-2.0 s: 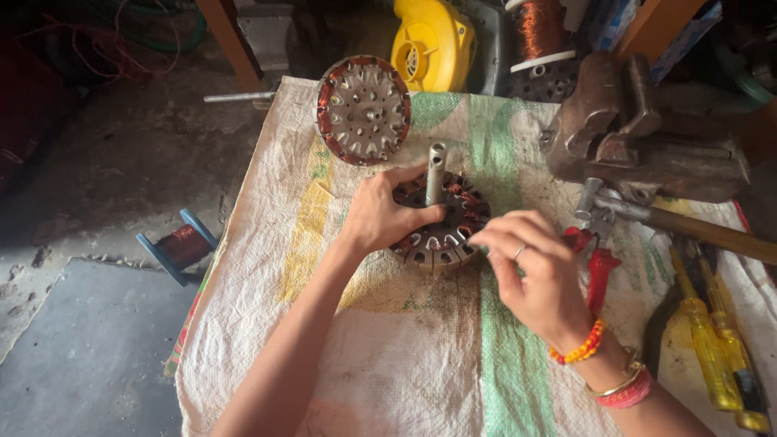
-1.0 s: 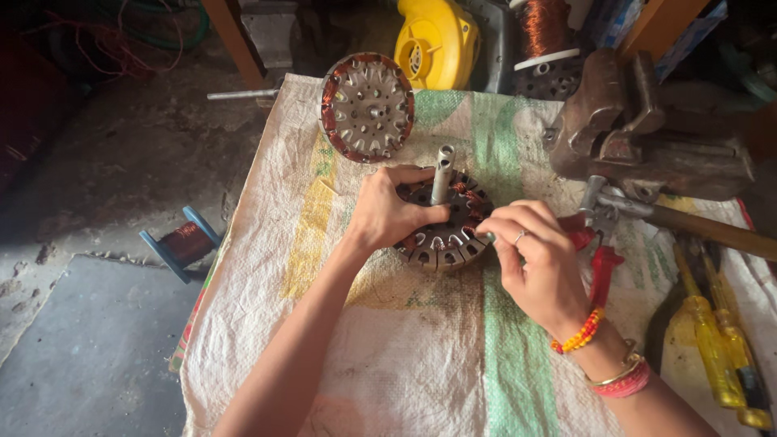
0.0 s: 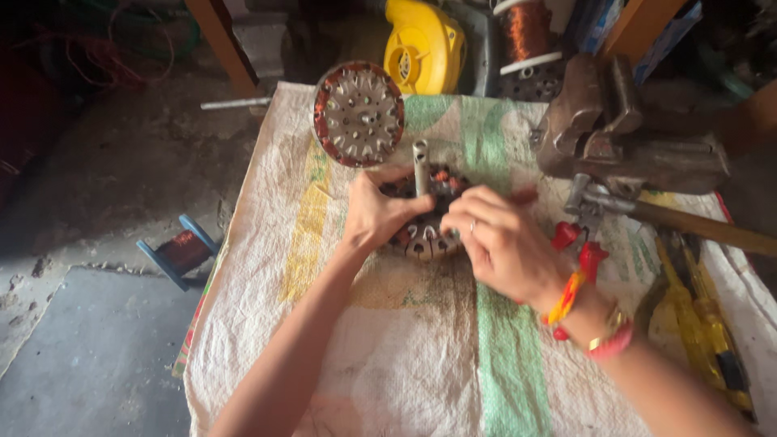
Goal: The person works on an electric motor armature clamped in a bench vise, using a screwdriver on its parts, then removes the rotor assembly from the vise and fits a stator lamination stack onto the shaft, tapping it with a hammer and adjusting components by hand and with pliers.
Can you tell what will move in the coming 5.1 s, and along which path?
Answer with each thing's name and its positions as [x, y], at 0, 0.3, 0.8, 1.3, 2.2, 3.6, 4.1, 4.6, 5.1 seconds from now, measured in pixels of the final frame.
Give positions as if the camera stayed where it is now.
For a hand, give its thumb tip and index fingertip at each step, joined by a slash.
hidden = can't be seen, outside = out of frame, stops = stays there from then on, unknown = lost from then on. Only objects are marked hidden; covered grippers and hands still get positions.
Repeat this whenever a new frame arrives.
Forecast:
dark motor stator with copper windings and steel shaft: [425, 210] [424, 196] [424, 195] [422, 193] [424, 196] stops
left hand: [431, 205]/[412, 167] [429, 194]/[411, 147] [426, 187]/[416, 155] [425, 186]/[410, 154] [429, 185]/[414, 151] [429, 190]/[415, 157] [432, 194]/[399, 118] [424, 197]/[424, 167] [423, 198]/[426, 179]
right hand: [462, 231]/[448, 228] [471, 211]/[460, 205] [455, 222]/[446, 219] [467, 208]/[458, 208] [466, 213]/[458, 214] [474, 212]/[460, 211] [466, 220]/[456, 220] [465, 219]/[456, 219] [474, 212]/[463, 214]

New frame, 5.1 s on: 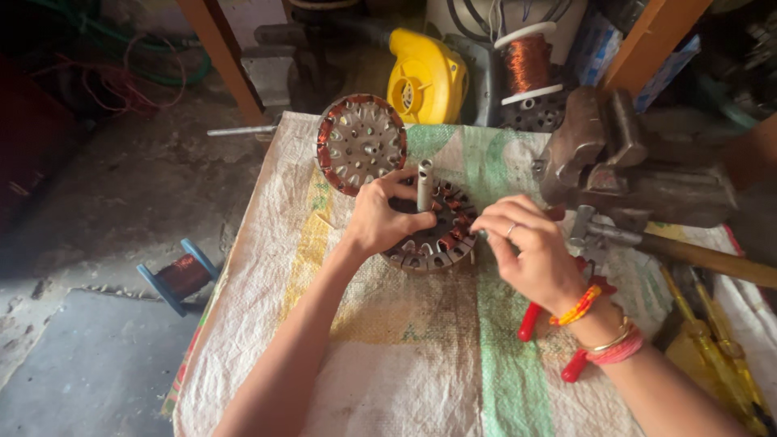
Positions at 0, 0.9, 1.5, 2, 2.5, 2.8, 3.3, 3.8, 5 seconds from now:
left hand: [426, 224]/[429, 204] [426, 224]/[431, 203] [427, 223]/[430, 200] [428, 226]/[433, 202] [427, 226]/[432, 203] [428, 227]/[434, 204] [427, 230]/[422, 160] [424, 221]/[410, 172] [428, 224]/[414, 175]
right hand: [477, 240]/[466, 241] [471, 248]/[460, 246] [467, 256]/[455, 252] [469, 254]/[456, 249] [468, 258]/[454, 252] [468, 258]/[453, 252] [471, 250]/[461, 247] stops

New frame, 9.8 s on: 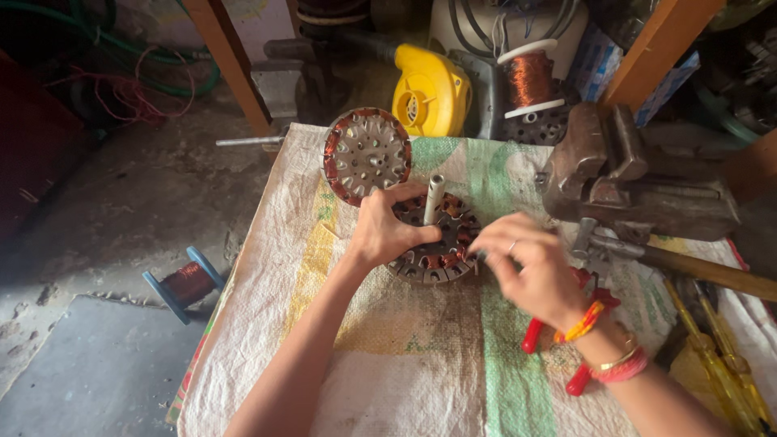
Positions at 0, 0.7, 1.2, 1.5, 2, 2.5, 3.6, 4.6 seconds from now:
left hand: [432, 235]/[418, 189] [435, 234]/[421, 187] [432, 234]/[421, 187] [433, 233]/[421, 185] [433, 234]/[421, 185] [432, 236]/[418, 188] [432, 234]/[440, 212] [433, 233]/[430, 212]
right hand: [483, 257]/[470, 254] [475, 266]/[464, 265] [478, 259]/[467, 259] [476, 264]/[466, 262] [475, 261]/[464, 261] [476, 257]/[464, 258] [477, 260]/[465, 257] [469, 269]/[459, 267]

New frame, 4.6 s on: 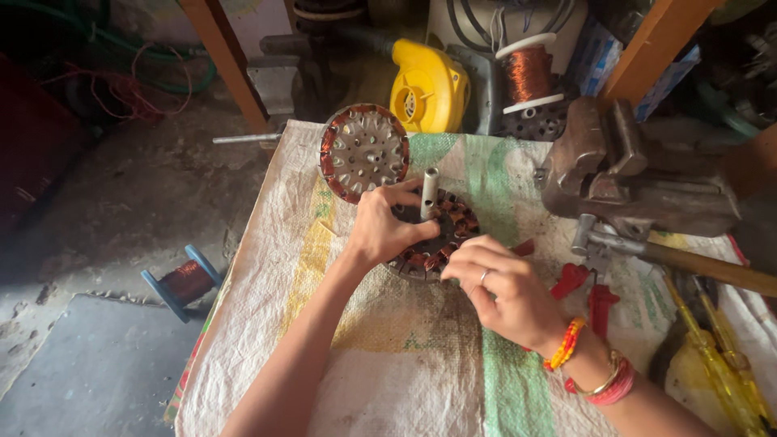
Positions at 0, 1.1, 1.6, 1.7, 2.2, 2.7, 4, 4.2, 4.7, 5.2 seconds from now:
right hand: [468, 265]/[457, 264] [468, 263]/[459, 261] [478, 253]/[467, 253] [473, 259]/[464, 258] [477, 257]/[466, 254] [475, 254]/[466, 253] [472, 254]/[463, 255] [475, 257]/[463, 251] [472, 261]/[459, 261] [466, 267]/[455, 266]

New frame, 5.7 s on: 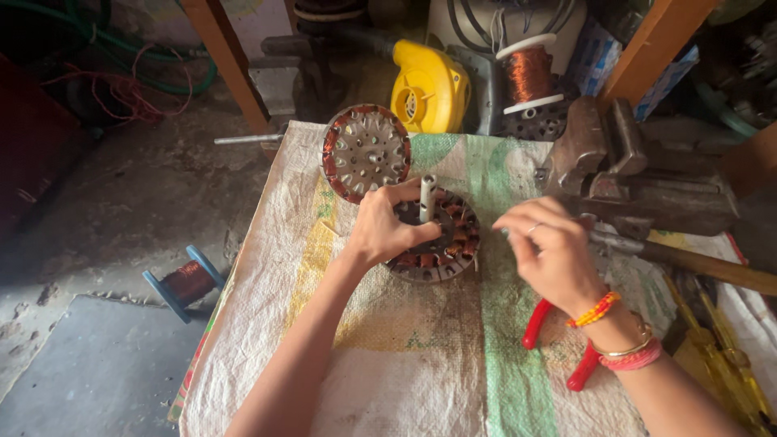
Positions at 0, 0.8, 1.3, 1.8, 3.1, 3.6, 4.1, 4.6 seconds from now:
dark motor stator with copper windings and steel shaft: [430, 234] [424, 224] [421, 236] [427, 236] [436, 228] [449, 231] [444, 233] [442, 234]
left hand: [431, 230]/[432, 195] [428, 203]/[424, 206] [439, 206]/[444, 188] [446, 213]/[436, 159] [435, 215]/[394, 205] [416, 205]/[420, 195] [408, 200]/[417, 197] [400, 210]/[419, 200]
right hand: [507, 227]/[495, 225] [551, 225]/[539, 179] [460, 248]/[450, 216] [483, 220]/[480, 214] [528, 201]/[533, 179] [488, 236]/[478, 221] [467, 245]/[464, 238] [463, 245]/[458, 224]

